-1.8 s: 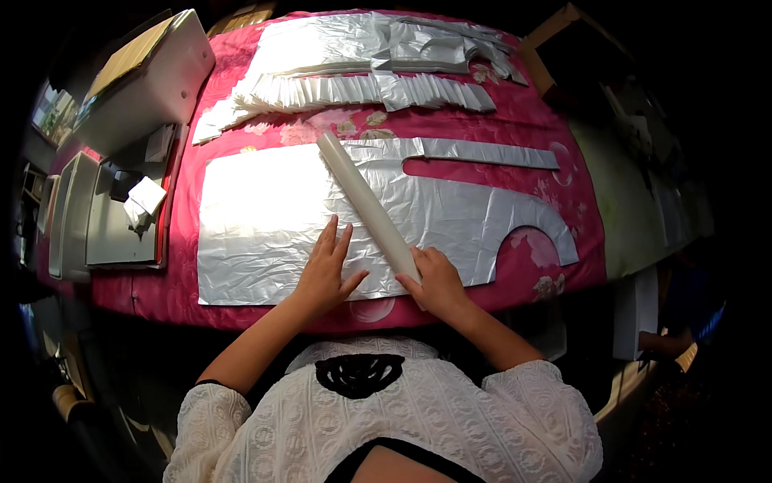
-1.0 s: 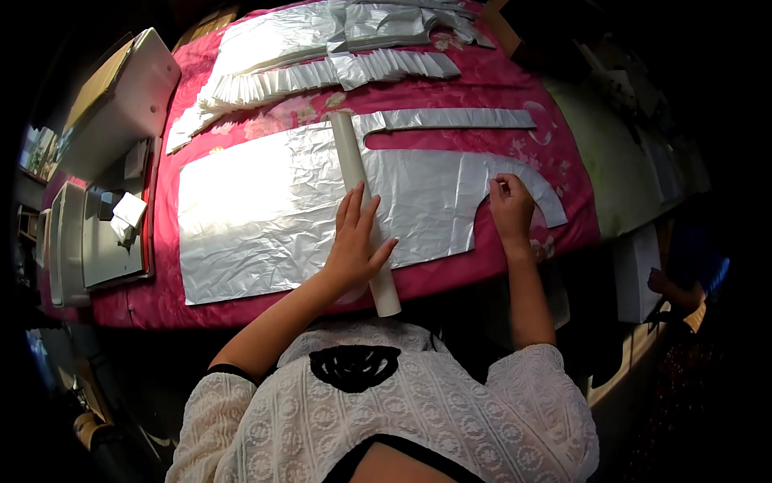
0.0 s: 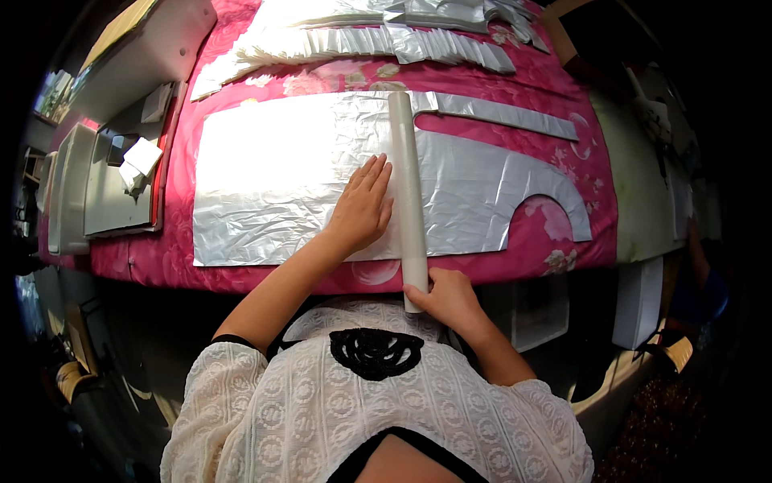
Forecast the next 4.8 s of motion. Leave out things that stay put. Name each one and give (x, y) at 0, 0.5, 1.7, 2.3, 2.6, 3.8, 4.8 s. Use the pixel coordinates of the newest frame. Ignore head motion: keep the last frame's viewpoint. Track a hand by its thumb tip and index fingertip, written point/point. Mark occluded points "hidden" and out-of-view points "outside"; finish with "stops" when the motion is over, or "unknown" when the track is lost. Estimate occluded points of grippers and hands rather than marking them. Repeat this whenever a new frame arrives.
white plastic tube: (408, 198) (404, 200) (412, 191) (411, 193) (316, 199) (267, 186) (322, 240)
thin white plastic apron: (308, 184) (313, 178) (306, 175) (310, 182) (278, 177) (272, 155) (338, 210)
left hand: (385, 200)/(388, 165) (389, 203)/(386, 166) (395, 205)/(394, 165) (372, 207)/(375, 153) (227, 229)/(213, 194) (286, 281)/(307, 248) (311, 297)/(313, 297)
right hand: (406, 289)/(425, 288) (400, 127)/(405, 154) (213, 204)/(223, 175) (419, 221)/(409, 181) (267, 271)/(244, 247) (237, 135)/(242, 128) (360, 143)/(365, 148)

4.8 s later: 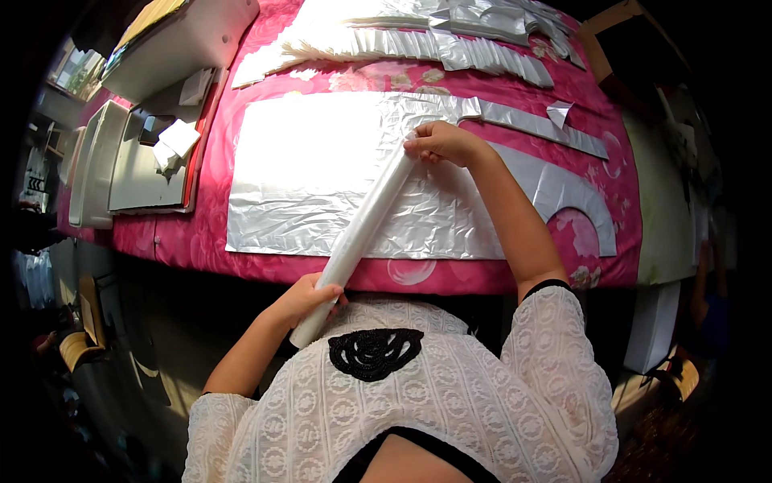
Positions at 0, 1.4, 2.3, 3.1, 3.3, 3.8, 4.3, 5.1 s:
white plastic tube: (358, 235) (398, 193) (428, 208) (413, 122) stops
thin white plastic apron: (374, 208) (401, 162) (402, 184) (390, 206) (390, 227) (392, 178) (394, 175) (391, 183)
left hand: (342, 290)/(343, 291) (393, 279)/(401, 228) (413, 295)/(412, 241) (375, 293)/(384, 281) (382, 267)/(388, 241) (377, 199)/(374, 176) (393, 215)/(396, 177) (386, 197)/(376, 175)
right hand: (404, 144)/(408, 149) (424, 118)/(427, 121) (442, 219)/(429, 195) (417, 241)/(393, 222) (409, 231)/(395, 216) (410, 195)/(416, 208) (415, 191)/(404, 168) (406, 184)/(416, 201)

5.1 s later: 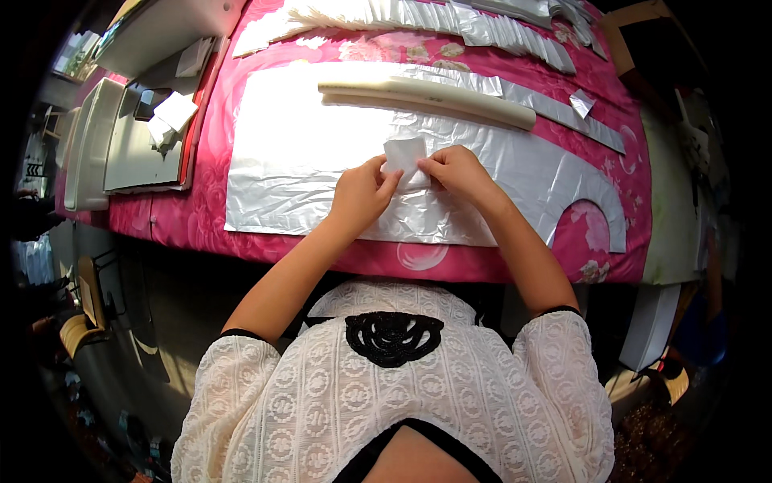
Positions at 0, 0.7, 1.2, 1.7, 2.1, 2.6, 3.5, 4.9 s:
white plastic tube: (428, 98) (428, 98) (428, 98) (428, 98) (428, 98) (429, 110) (461, 182) (451, 182)
thin white plastic apron: (407, 163) (423, 162) (380, 200) (401, 201) (575, 58) (575, 57) hidden hidden
thin white plastic apron: hidden hidden hidden hidden (429, 141) (429, 141) (435, 175) (359, 149)
left hand: (397, 175)/(387, 151) (432, 205)/(404, 140) (343, 271)/(348, 279) (340, 256)/(336, 239) (350, 251)/(353, 237) (377, 221)/(385, 198) (479, 231)/(480, 182) (436, 193)/(439, 152)
right hand: (420, 163)/(429, 181) (417, 175)/(436, 171) (345, 211)/(351, 167) (398, 201)/(402, 197) (582, 61)/(586, 65) (489, 150)/(493, 120) (595, 202)/(600, 202) (456, 105)/(459, 126)

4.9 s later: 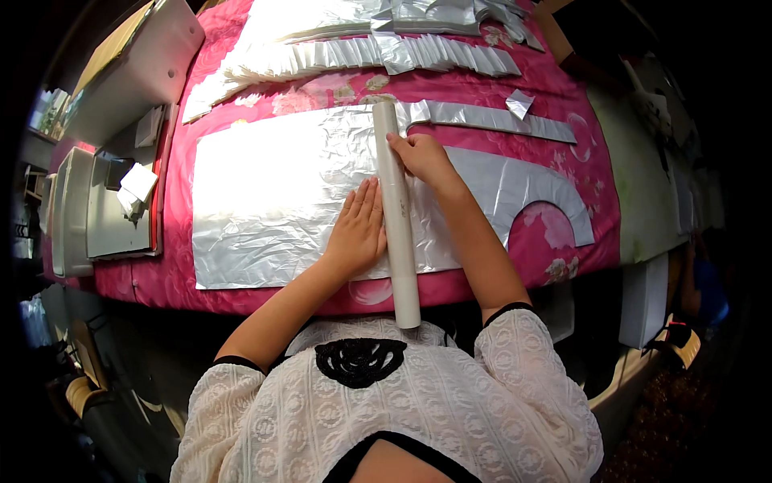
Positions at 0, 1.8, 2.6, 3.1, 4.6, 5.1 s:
white plastic tube: (397, 213) (247, 235) (223, 229) (280, 219) (313, 298) (330, 219)
thin white plastic apron: (302, 199) (238, 209) (232, 194) (290, 183) (385, 183) (353, 185)
left hand: (382, 227)/(378, 187) (191, 300)/(187, 279) (234, 322)/(261, 281) (284, 304)/(296, 276) (262, 346)/(268, 324) (349, 300)/(351, 247)
right hand: (387, 137)/(396, 156) (231, 264)/(216, 241) (189, 184)/(200, 176) (256, 186)/(268, 174) (429, 97)/(429, 103) (366, 120)/(367, 121)

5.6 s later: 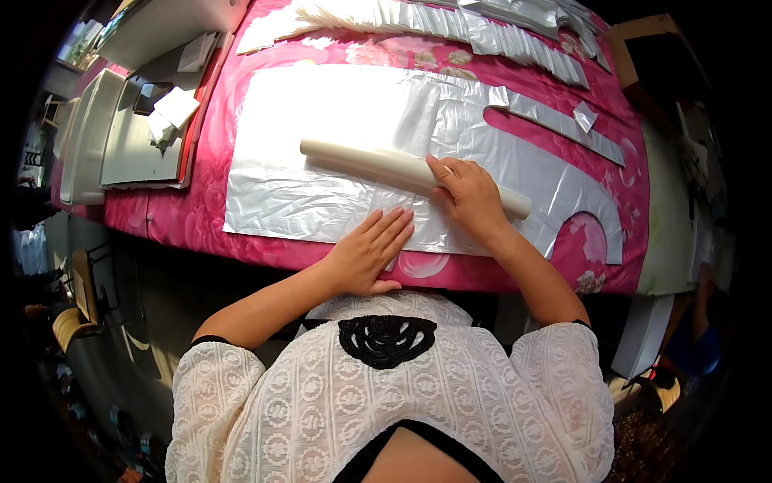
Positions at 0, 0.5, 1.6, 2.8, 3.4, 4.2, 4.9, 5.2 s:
white plastic tube: (416, 174) (410, 190) (408, 111) stops
thin white plastic apron: (404, 181) (405, 174) (400, 227) (404, 158) (405, 217) (411, 192) (374, 220) (326, 261)
left hand: (401, 285)/(408, 225) (403, 268)/(420, 239) (376, 251)/(397, 212) (392, 197)/(400, 162) (384, 243)/(405, 215) (426, 218)/(404, 156) (333, 279)/(341, 283) (318, 284)/(320, 278)
right hand: (441, 187)/(434, 156) (438, 193)/(423, 168) (415, 215)/(400, 203) (425, 177)/(406, 153) (422, 223)/(411, 217) (415, 187)/(426, 196) (336, 231)/(340, 186) (319, 280)/(317, 260)

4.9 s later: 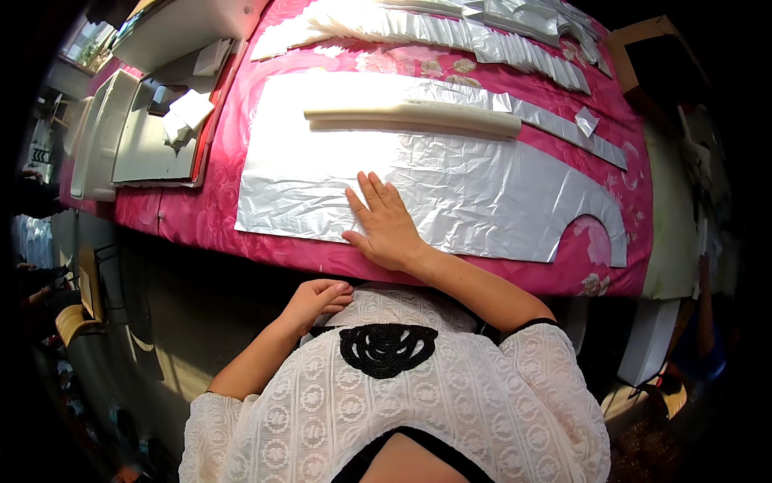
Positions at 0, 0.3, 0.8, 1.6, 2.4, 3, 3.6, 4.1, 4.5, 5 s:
white plastic tube: (414, 116) (414, 116) (414, 116) (438, 148) (471, 180) (468, 180) (471, 186) (467, 199) stops
thin white plastic apron: (380, 217) (334, 259) (580, 69) (590, 76) hidden hidden hidden hidden hidden hidden
thin white plastic apron: hidden (423, 172) (423, 172) (423, 172) (431, 175) (370, 167) (371, 162) (371, 162) (367, 162) (373, 159)
left hand: (341, 281)/(349, 284) (326, 285)/(328, 279) (346, 256)/(350, 233) (404, 232)/(406, 190) (484, 247)/(488, 203) (291, 171)/(294, 176) (366, 160)/(375, 136) unknown
right hand: (344, 233)/(348, 189) (327, 280)/(325, 261) (582, 77)/(583, 82) (468, 218)/(480, 185) (581, 209)/(587, 209) (451, 279)/(476, 269) (453, 282)/(470, 287) (464, 239)/(477, 252) (516, 97)/(503, 100) (441, 71)/(431, 55)

